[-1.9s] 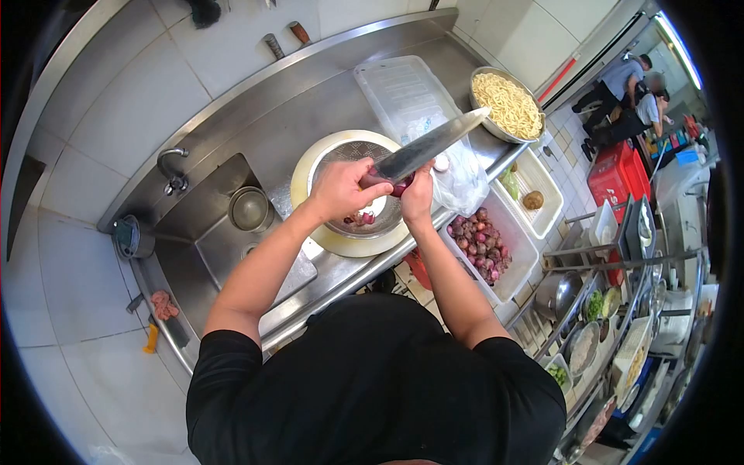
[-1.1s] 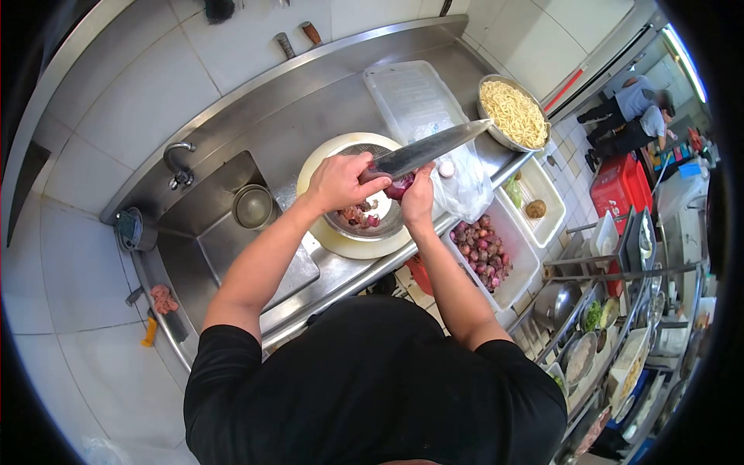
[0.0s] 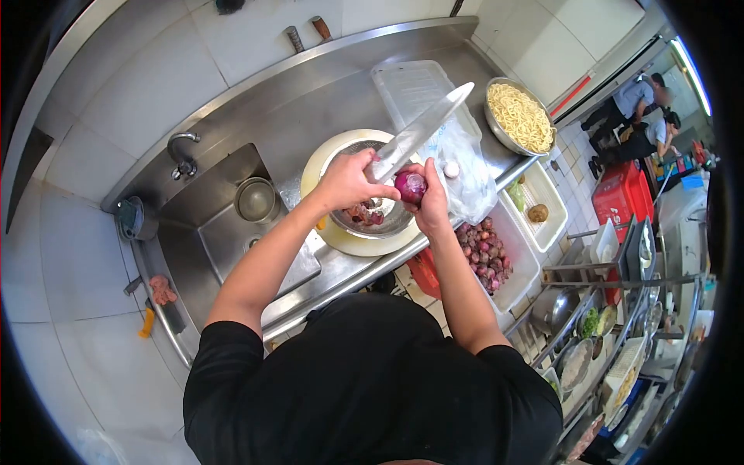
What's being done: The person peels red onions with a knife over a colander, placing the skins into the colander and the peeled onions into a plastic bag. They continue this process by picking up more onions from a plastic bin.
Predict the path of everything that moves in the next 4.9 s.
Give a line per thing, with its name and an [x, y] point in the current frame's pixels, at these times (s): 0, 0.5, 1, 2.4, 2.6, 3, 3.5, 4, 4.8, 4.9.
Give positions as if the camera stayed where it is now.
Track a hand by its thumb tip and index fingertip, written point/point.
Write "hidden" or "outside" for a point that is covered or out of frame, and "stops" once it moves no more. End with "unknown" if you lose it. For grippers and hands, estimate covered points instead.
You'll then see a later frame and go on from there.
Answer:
large knife with yellow handle: [405, 144] [421, 156] [375, 119] [366, 129] [375, 138] [410, 144] [421, 147] [408, 138] [402, 134] [398, 131]
red onion: [410, 186] [415, 189] [414, 176] [429, 180] [420, 180] [417, 185] [414, 183] [411, 179] stops
left hand: [396, 198]/[373, 165] [399, 195]/[377, 179] [374, 163]/[362, 152] [360, 159]/[338, 156] [373, 171]/[346, 161] [410, 187]/[385, 166] [410, 188]/[393, 174] [404, 177]/[384, 160] [398, 179]/[388, 165] [396, 173]/[384, 159]
right hand: [432, 159]/[401, 170] [448, 161]/[403, 161] [436, 159]/[410, 170] [429, 171]/[419, 173] [424, 170]/[408, 172] [427, 162]/[405, 172] [426, 158]/[406, 164] [425, 156]/[405, 171] [422, 154]/[404, 162] [422, 153]/[403, 162]

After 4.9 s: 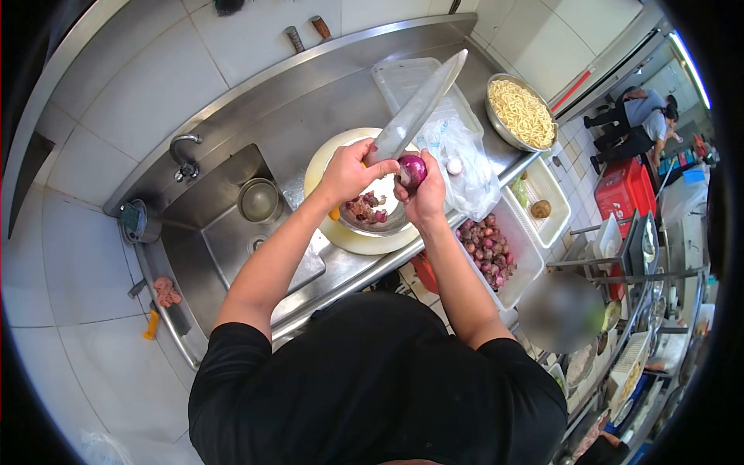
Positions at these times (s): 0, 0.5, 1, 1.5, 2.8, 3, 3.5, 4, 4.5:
large knife with yellow handle: [401, 128] [417, 149] [362, 131] [423, 160] [382, 139] [372, 135] [437, 163] [454, 169] [407, 134]
red onion: [412, 171] [410, 182] [425, 170] [419, 192] [424, 194] [435, 198] [436, 198] [442, 196] [438, 183]
left hand: [399, 169]/[387, 156] [400, 181]/[387, 173] [365, 161]/[341, 155] [414, 205]/[394, 177] [374, 170]/[361, 169] [371, 162]/[347, 159] [424, 198]/[407, 185] [432, 205]/[422, 193] [413, 178]/[387, 160]
right hand: [425, 150]/[406, 159] [421, 152]/[400, 163] [445, 155]/[416, 155] [434, 162]/[404, 187] [440, 178]/[414, 195] [448, 178]/[424, 203] [442, 175]/[427, 203] [456, 168]/[437, 188] [450, 163]/[430, 187]

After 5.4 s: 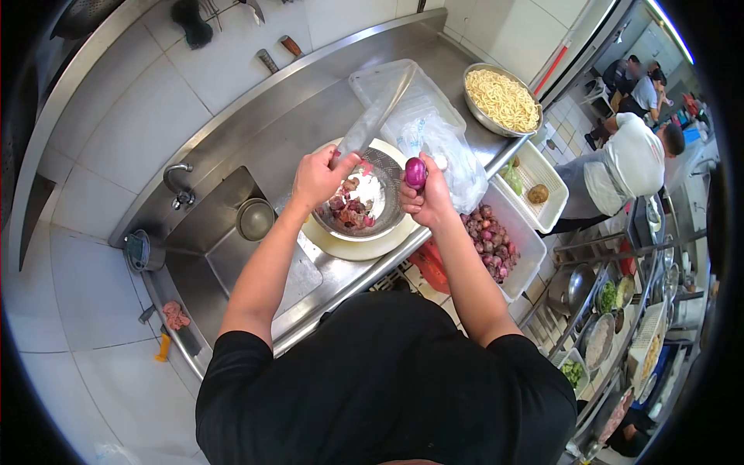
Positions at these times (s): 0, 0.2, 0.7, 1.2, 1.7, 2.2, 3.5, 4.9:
large knife with yellow handle: [360, 134] [348, 140] [332, 152] [348, 151] [372, 147] [377, 148] [373, 154] [387, 138]
red onion: [415, 173] [437, 168] [450, 193] [450, 193] [450, 193] [450, 193] hidden hidden
red onion: hidden hidden hidden hidden hidden [516, 258] [507, 252] [390, 173]
left hand: [357, 159]/[339, 166] [349, 172]/[327, 170] [322, 163]/[328, 183] [347, 165]/[349, 178] [371, 163]/[372, 180] [375, 164]/[376, 179] [370, 171]/[369, 187] [396, 181]/[368, 174]
right hand: [423, 153]/[406, 175] [454, 153]/[431, 170] [469, 179]/[483, 170] [500, 256]/[508, 261] [498, 259]/[510, 261] [508, 263]/[518, 253] [509, 242]/[504, 240] [402, 158]/[385, 158]

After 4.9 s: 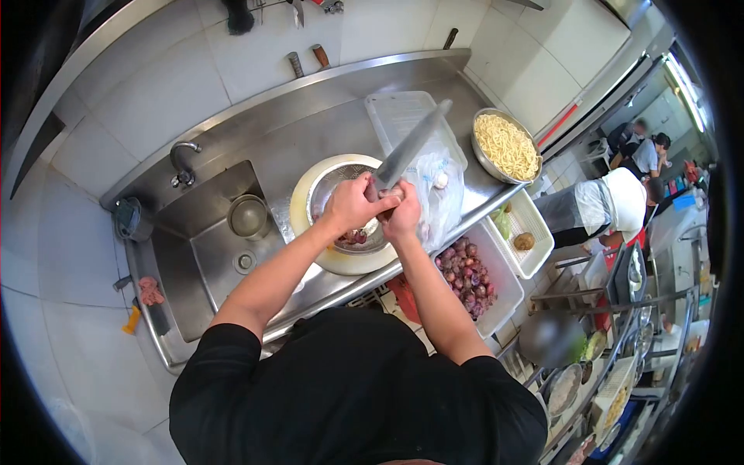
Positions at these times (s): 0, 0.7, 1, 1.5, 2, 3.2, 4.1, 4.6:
large knife with yellow handle: [396, 162] [365, 156] [368, 156] [384, 159] [395, 160] [363, 154] [394, 165] [395, 170]
left hand: [397, 202]/[371, 191] [374, 180]/[363, 185] [362, 181]/[348, 185] [392, 201]/[359, 173] [395, 197]/[364, 191] [363, 185]/[336, 175] [377, 193]/[355, 180] [377, 198]/[358, 192]
right hand: [405, 183]/[389, 180] [378, 182]/[380, 174] [390, 181]/[384, 176] [408, 178]/[384, 184] [410, 180]/[392, 181] [400, 186]/[393, 172] stops

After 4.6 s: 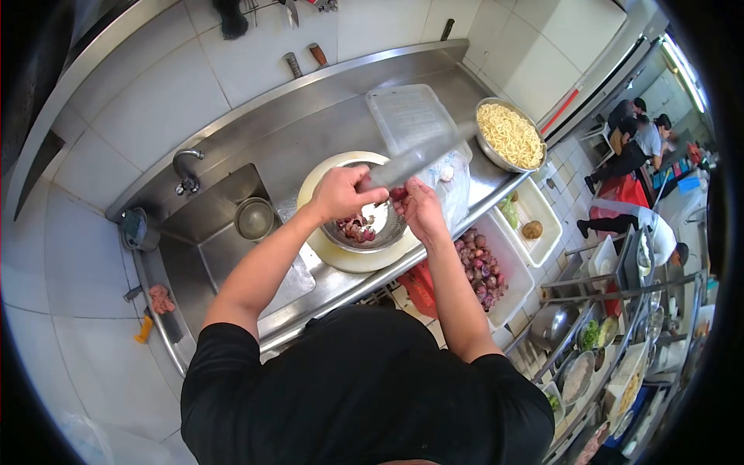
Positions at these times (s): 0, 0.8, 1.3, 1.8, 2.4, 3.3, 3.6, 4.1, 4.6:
large knife with yellow handle: [401, 166] [402, 160] [383, 149] [374, 151] [397, 153] [396, 159] [401, 155] [387, 144] [404, 155]
red onion: [400, 194] [406, 185] [394, 183] [416, 185] [401, 187] [406, 187] [406, 186] [409, 182] [404, 186]
left hand: [384, 195]/[365, 190] [384, 188]/[361, 185] [381, 178]/[358, 173] [361, 168]/[346, 169] [393, 179]/[372, 183] [398, 197]/[373, 185] [398, 190]/[370, 185] [385, 175]/[358, 177] [396, 187]/[373, 184]
right hand: [409, 178]/[396, 177] [412, 167]/[402, 170] [408, 173]/[395, 175] [429, 180]/[412, 180] [415, 180]/[400, 181] [419, 186]/[410, 172] [416, 183]/[410, 169] [422, 180]/[413, 168] [414, 184]/[409, 169]

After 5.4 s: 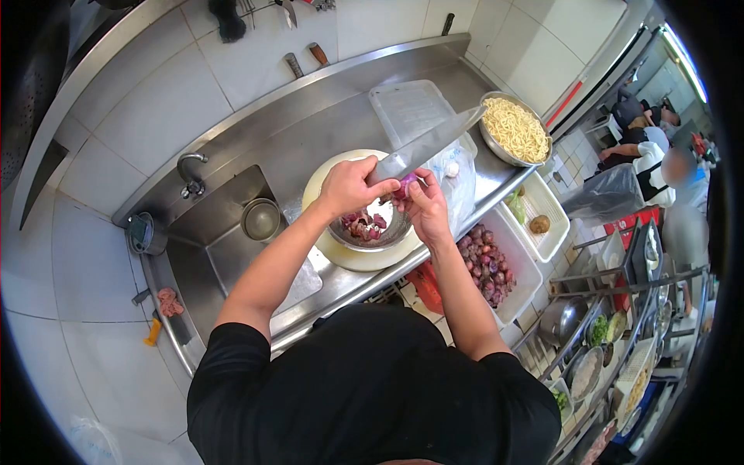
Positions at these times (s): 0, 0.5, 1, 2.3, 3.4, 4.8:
large knife with yellow handle: [410, 155] [403, 151] [401, 148] [400, 150] [368, 146] [377, 153]
red onion: [406, 186] [406, 182] [406, 179] [405, 182] [421, 182] [431, 198]
left hand: [397, 187]/[373, 180] [392, 187]/[368, 178] [395, 180]/[370, 177] [395, 182]/[374, 181] [363, 175]/[341, 179] [386, 184]/[366, 180]
right hand: [414, 181]/[410, 170] [417, 179]/[409, 167] [413, 175]/[409, 163] [419, 173]/[401, 173] [434, 178]/[418, 178] [443, 194]/[423, 189]

